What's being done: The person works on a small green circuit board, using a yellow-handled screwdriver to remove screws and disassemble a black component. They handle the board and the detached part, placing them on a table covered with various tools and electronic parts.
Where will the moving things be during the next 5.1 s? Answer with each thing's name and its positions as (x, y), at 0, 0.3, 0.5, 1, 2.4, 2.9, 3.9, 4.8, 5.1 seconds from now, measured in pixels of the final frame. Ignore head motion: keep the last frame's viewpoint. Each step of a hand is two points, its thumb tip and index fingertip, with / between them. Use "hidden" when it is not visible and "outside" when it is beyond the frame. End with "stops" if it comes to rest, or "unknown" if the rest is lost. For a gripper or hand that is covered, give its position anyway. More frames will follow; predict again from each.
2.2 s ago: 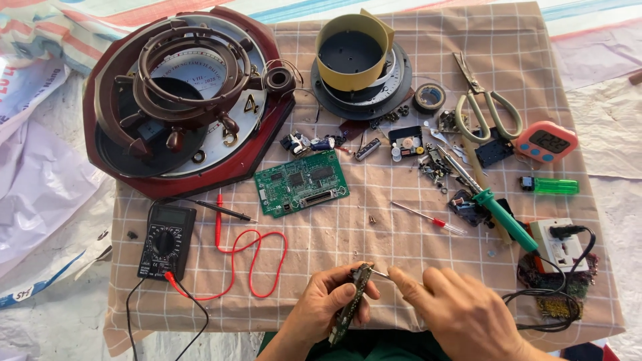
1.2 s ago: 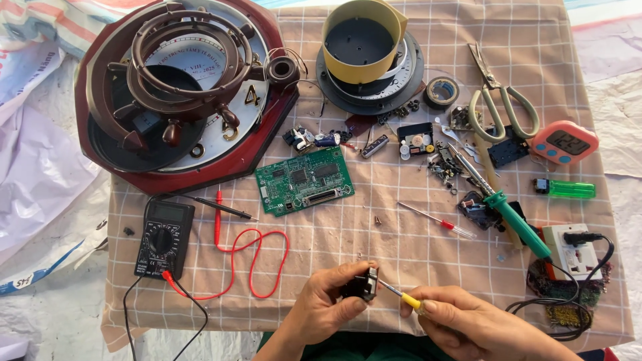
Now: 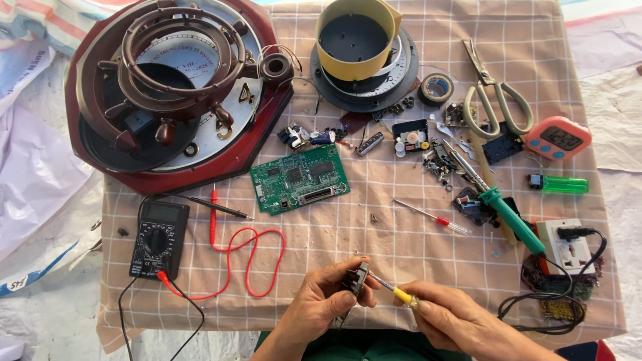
small narrow green circuit board with black component: (352, 289) (357, 288) (356, 288) (355, 293) (352, 288) (351, 292) (365, 290) (364, 296) (370, 296)
yellow-handled screwdriver: (403, 296) (408, 303) (407, 299) (407, 308) (407, 287) (405, 290) (407, 272) (402, 273) (400, 273)
left hand: (351, 297)/(365, 260) (357, 305)/(367, 266) (359, 305)/(370, 265) (359, 313)/(367, 271) (354, 298)/(362, 262) (354, 298)/(362, 263) (372, 310)/(371, 268) (373, 313)/(370, 272) (377, 311)/(370, 273)
right hand: (415, 301)/(384, 300) (420, 309)/(400, 319) (421, 313)/(401, 291) (414, 315)/(416, 338) (416, 301)/(414, 285) (412, 298)/(407, 302) (391, 280)/(386, 282) (390, 288)/(383, 280) (391, 287)/(384, 286)

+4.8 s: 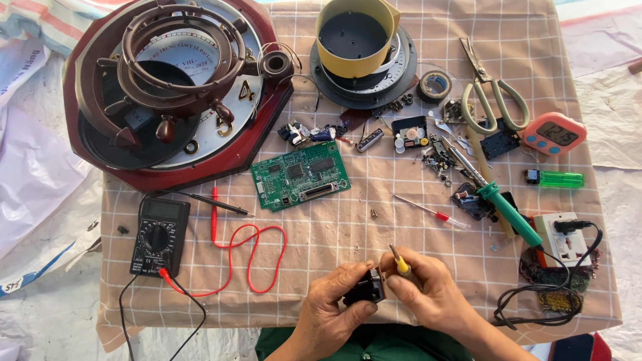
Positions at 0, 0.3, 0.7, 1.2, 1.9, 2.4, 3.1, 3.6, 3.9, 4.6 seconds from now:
small narrow green circuit board with black component: (365, 289) (371, 289) (367, 290) (364, 288) (361, 285) (363, 283) (310, 261) (332, 259) (345, 224) (349, 231)
yellow-handled screwdriver: (402, 266) (401, 266) (405, 264) (402, 263) (392, 261) (391, 259) (406, 195) (393, 199) (402, 206) (402, 206)
left hand: (375, 305)/(371, 265) (378, 303)/(371, 266) (374, 306)/(370, 267) (373, 305)/(368, 265) (369, 302)/(368, 263) (370, 299)/(366, 260) (297, 249)/(305, 222) (319, 240)/(333, 231) (324, 216)/(333, 195) (319, 232)/(314, 210)
right hand: (391, 280)/(384, 273) (391, 279)/(384, 279) (391, 285)/(387, 276) (389, 281)/(387, 278) (387, 275)/(379, 276) (382, 272)/(376, 272) (405, 207)/(407, 190) (372, 225)/(366, 211) (351, 259)/(360, 221) (377, 256)/(372, 230)

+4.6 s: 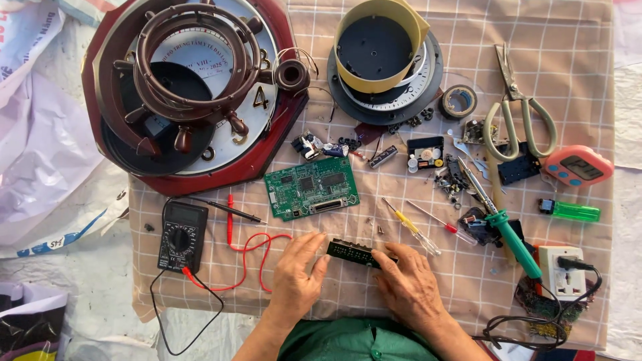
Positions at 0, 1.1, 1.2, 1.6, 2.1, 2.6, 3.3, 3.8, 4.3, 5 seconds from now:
small narrow green circuit board with black component: (355, 254) (357, 251) (361, 254) (348, 257) (352, 249) (356, 242) (370, 252) (375, 255) (370, 247) (377, 260)
yellow-handled screwdriver: (408, 225) (433, 271) (424, 274) (403, 281) (396, 282) (398, 279) (401, 283) (404, 281) (401, 278) (406, 284)
left hand: (327, 256)/(323, 234) (332, 264)/(328, 264) (336, 262)/(332, 257) (337, 275)/(352, 255) (348, 271)/(355, 238) (353, 266)/(358, 238) (370, 290)/(375, 262) (374, 291)/(382, 266) (370, 284)/(375, 251) (368, 292)/(381, 272)
right hand: (379, 275)/(377, 253) (471, 288)/(465, 281) (450, 291)/(444, 282) (432, 297)/(427, 290) (425, 299)/(420, 291) (413, 304)/(412, 280) (412, 301)/(400, 281) (417, 290)/(406, 303) (411, 288)/(416, 281) (417, 285)/(394, 294)

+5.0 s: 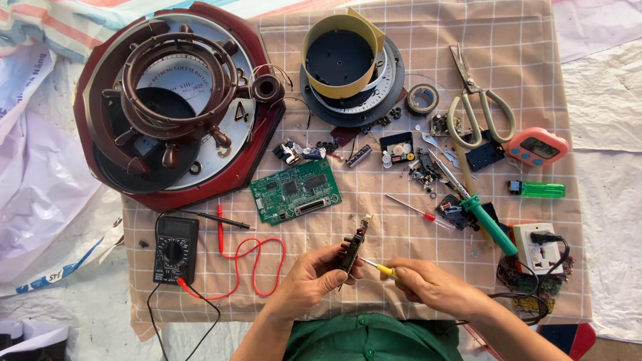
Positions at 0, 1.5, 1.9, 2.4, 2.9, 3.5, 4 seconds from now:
small narrow green circuit board with black component: (353, 247) (347, 247) (350, 256) (352, 251) (348, 252) (337, 250) (328, 240)
yellow-handled screwdriver: (387, 271) (384, 288) (384, 292) (378, 285) (376, 288) (371, 283) (362, 273)
left hand: (346, 275)/(359, 258) (339, 269)/(356, 252) (339, 280)/(361, 264) (350, 276)/(358, 259) (346, 281)/(352, 255) (338, 277)/(341, 250) (328, 258)/(335, 243)
right hand: (394, 268)/(376, 280) (393, 296)/(390, 291) (394, 299)/(384, 297) (386, 293)/(386, 285) (380, 292)/(379, 308) (375, 290)/(367, 294) (365, 288)/(368, 270)

